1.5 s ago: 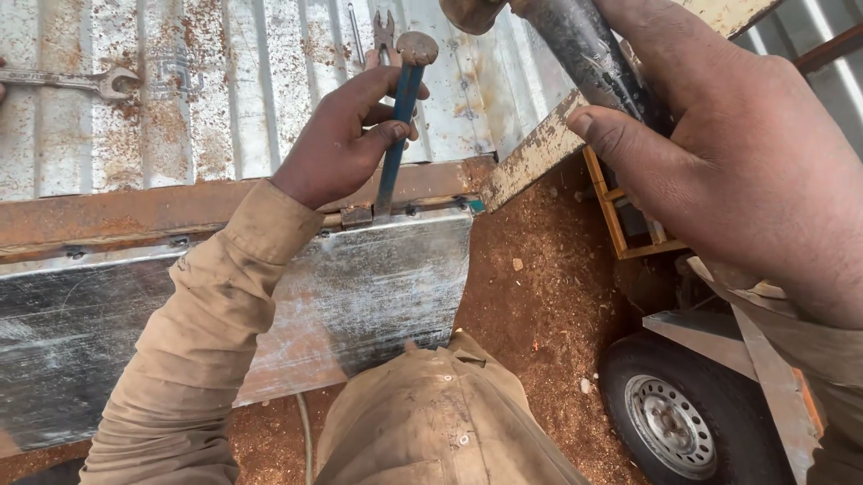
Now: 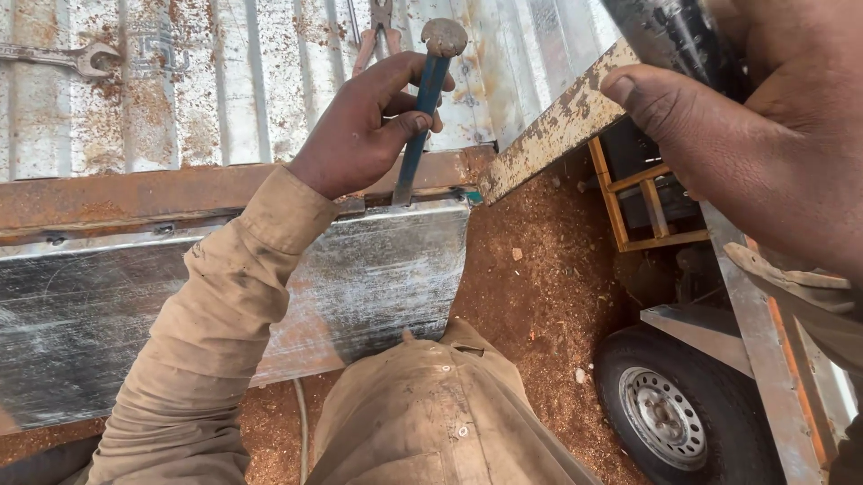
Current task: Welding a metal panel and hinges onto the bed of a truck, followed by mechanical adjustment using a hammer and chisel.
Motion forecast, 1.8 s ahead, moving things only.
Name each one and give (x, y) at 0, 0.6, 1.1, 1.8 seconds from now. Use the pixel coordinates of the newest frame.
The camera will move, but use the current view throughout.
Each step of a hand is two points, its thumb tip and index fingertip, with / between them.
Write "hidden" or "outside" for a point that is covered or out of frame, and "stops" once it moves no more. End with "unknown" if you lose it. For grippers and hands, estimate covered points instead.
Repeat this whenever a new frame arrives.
blue steel chisel: (423, 110) (414, 104) (378, 96) (294, 202)
hammer with black handle: (667, 34) (666, 55) (496, 142) (463, 314)
left hand: (426, 115)/(447, 73) (418, 110)/(436, 72) (376, 112)/(392, 69) (237, 231)/(251, 222)
right hand: (622, 106)/(634, 27) (597, 151)/(574, 24) (534, 217)/(525, 129) (481, 342)/(463, 303)

